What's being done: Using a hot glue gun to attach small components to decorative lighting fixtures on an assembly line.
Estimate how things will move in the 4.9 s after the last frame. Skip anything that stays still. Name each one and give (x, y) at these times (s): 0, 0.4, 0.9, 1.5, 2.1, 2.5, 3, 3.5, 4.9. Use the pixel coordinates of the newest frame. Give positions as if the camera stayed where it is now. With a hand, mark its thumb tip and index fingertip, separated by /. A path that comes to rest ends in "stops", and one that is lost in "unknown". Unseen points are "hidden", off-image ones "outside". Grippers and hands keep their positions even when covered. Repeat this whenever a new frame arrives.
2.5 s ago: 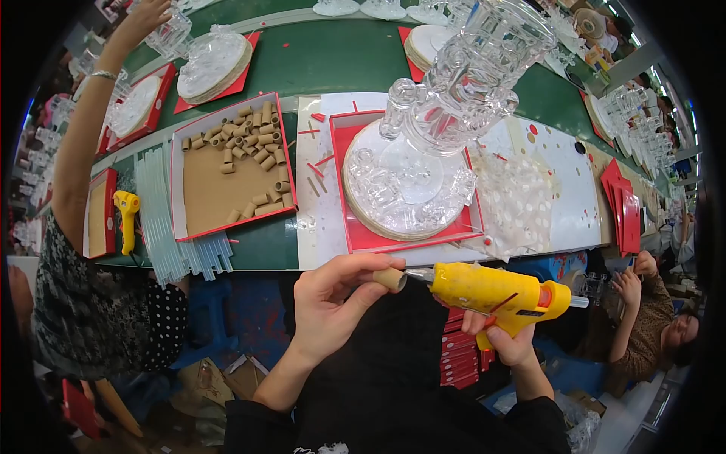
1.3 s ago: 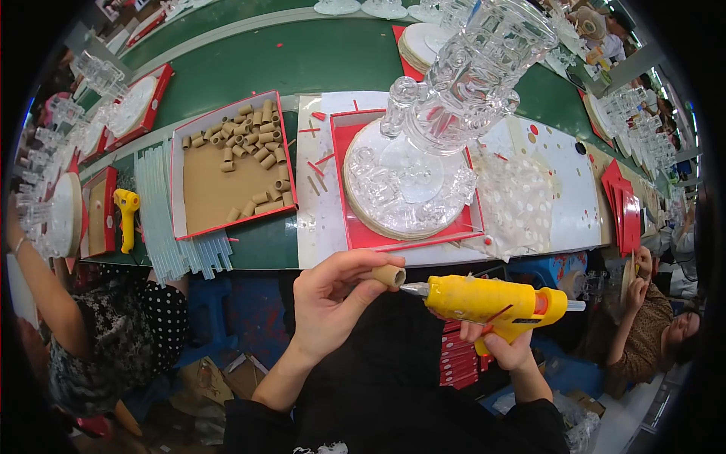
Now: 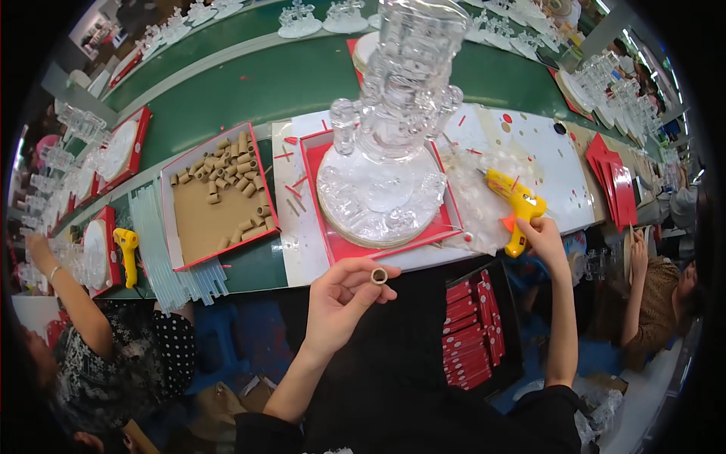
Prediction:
yellow hot glue gun: (520, 203) (521, 200) (521, 200) (521, 200) (521, 200) (521, 200) (521, 200) (521, 200) (517, 259)
small cardboard tube: (379, 276) (444, 288) (483, 263) (472, 244) (462, 241) (459, 242) (457, 242) (455, 244) (422, 249)
left hand: (375, 283)/(379, 264) (444, 298)/(444, 280) (460, 281)/(462, 259) (449, 247)/(456, 230) (442, 247)/(446, 232) (444, 247)/(448, 232) (440, 247)/(446, 231) (440, 247)/(444, 232) (406, 254)/(411, 238)
right hand: (517, 224)/(520, 231) (451, 295)/(446, 279) (489, 269)/(488, 267) (482, 247)/(482, 239) (463, 250)/(475, 234) (461, 252)/(471, 235) (459, 252)/(469, 236) (455, 253)/(465, 246) (510, 300)/(501, 280)

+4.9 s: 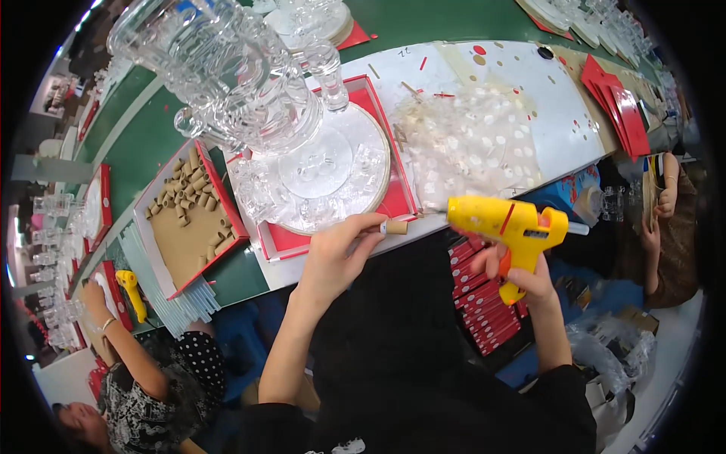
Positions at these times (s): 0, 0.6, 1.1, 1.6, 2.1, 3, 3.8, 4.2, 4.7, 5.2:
yellow hot glue gun: (510, 226) (491, 245) (493, 240) (491, 238) (489, 245) (491, 246) (483, 249) (524, 193) (513, 121) (504, 125)
small cardboard tube: (396, 227) (396, 227) (397, 228) (396, 227) (395, 227) (396, 226) (400, 225) (401, 213) (396, 213) (404, 212)
left hand: (379, 236)/(380, 216) (379, 234)/(380, 215) (377, 235)/(381, 217) (379, 235)/(380, 215) (379, 235)/(380, 216) (380, 236)/(380, 216) (382, 236)/(381, 217) (384, 226)/(382, 206) (388, 219)/(381, 216) (389, 222)/(390, 217)
right hand: (510, 273)/(498, 247) (491, 283)/(485, 269) (489, 281)/(480, 254) (489, 276)/(483, 262) (489, 283)/(484, 270) (488, 284)/(484, 271) (480, 282)/(475, 260) (511, 228)/(506, 213) (495, 141)/(492, 135) (485, 149)/(484, 141)

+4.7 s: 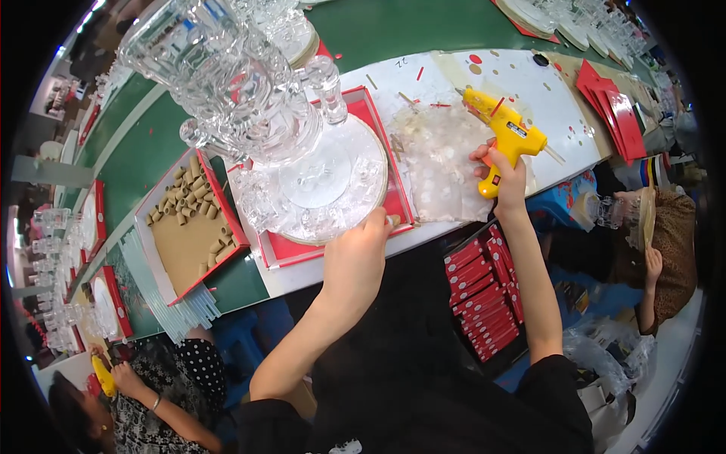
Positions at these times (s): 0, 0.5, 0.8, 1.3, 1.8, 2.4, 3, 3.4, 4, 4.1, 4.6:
yellow hot glue gun: (508, 128) (499, 132) (494, 134) (492, 138) (489, 138) (486, 137) (484, 140) (488, 144) (484, 140) (479, 140) (477, 135)
crystal lamp fixture on red box base: (289, 143) (289, 143) (289, 143) (289, 143) (289, 143) (289, 143) (292, 133) (109, 129) (130, 126) (130, 131) (123, 134)
left hand: (386, 225)/(379, 223) (387, 229)/(388, 224) (383, 234)/(390, 225) (398, 235)/(395, 228) (403, 242)/(400, 227) (397, 246)/(393, 226) (263, 37)/outside unknown
right hand: (491, 147)/(488, 142) (481, 156)/(480, 148) (476, 159)/(476, 150) (471, 163)/(474, 156) (465, 164)/(466, 158) (461, 164)/(463, 157) (455, 163)/(458, 159) (460, 164)/(463, 157) stops

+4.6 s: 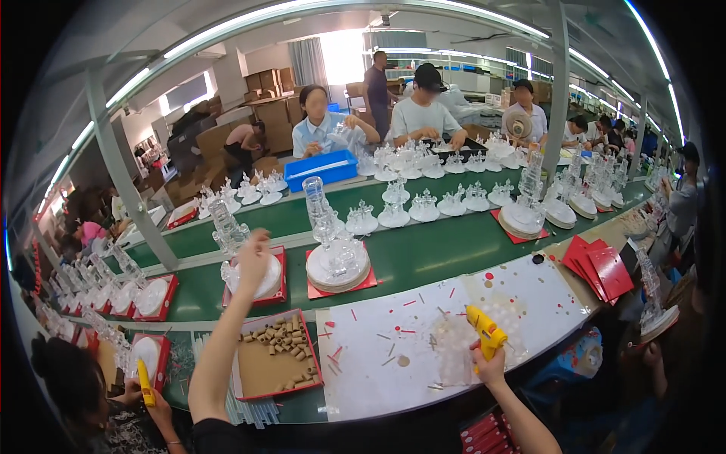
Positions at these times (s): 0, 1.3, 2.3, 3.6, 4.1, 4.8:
empty red cardboard tray: hidden hidden hidden (416, 347) (400, 357) (406, 358)
left hand: (272, 248)/(272, 236) (369, 369)/(374, 368) (359, 368)/(361, 368) (355, 364)/(361, 362) (357, 364)/(345, 348) (360, 363)/(350, 348)
right hand: (477, 350)/(480, 343) outside (496, 431)/(501, 427) (419, 416)/(419, 409) (466, 358)/(464, 350) (436, 326)/(440, 316)

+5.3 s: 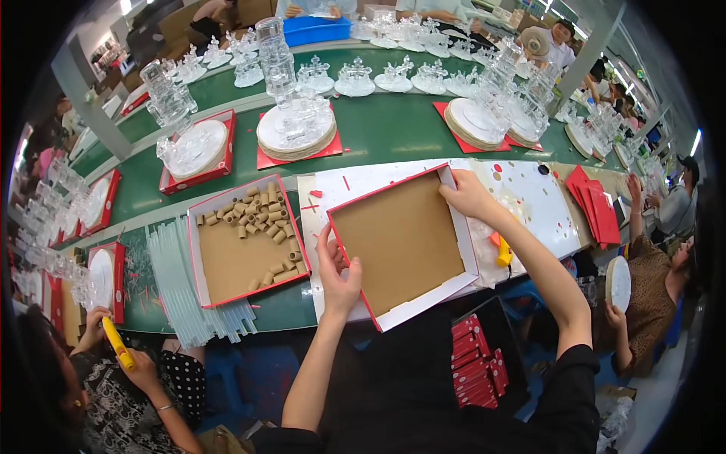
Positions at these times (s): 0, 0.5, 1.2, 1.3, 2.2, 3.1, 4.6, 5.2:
empty red cardboard tray: (402, 246) (403, 248) (407, 250) (407, 251) (409, 254) (409, 252) (415, 260) (414, 258)
right hand: (445, 192)/(439, 183) (442, 183)/(444, 184) (455, 198)/(455, 192) (454, 198)/(454, 192) (445, 188)/(447, 193) (450, 188)/(445, 180) (462, 217)/(456, 208) (454, 192)/(455, 200)

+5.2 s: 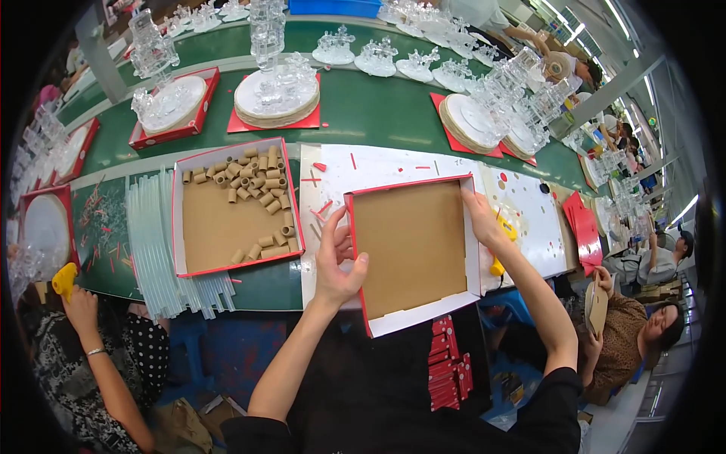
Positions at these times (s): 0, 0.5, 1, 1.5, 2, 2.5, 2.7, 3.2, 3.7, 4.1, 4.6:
empty red cardboard tray: (413, 252) (412, 251) (411, 248) (408, 245) (407, 239) (400, 239) stops
left hand: (364, 255)/(343, 208) (365, 253)/(345, 208) (363, 247)/(338, 207) (363, 248)/(338, 207) (357, 245)/(333, 205) (353, 243)/(330, 206) (352, 239)/(329, 205) (350, 233)/(330, 205) stops
right hand: (462, 192)/(458, 200) (459, 196)/(453, 201) (466, 229)/(458, 226) (463, 252)/(454, 240) (458, 239)/(454, 232) (450, 234)/(448, 234) (455, 233)/(450, 230) (404, 317)/(402, 300) (400, 312)/(397, 302) (411, 309)/(409, 292) (493, 250)/(505, 250)

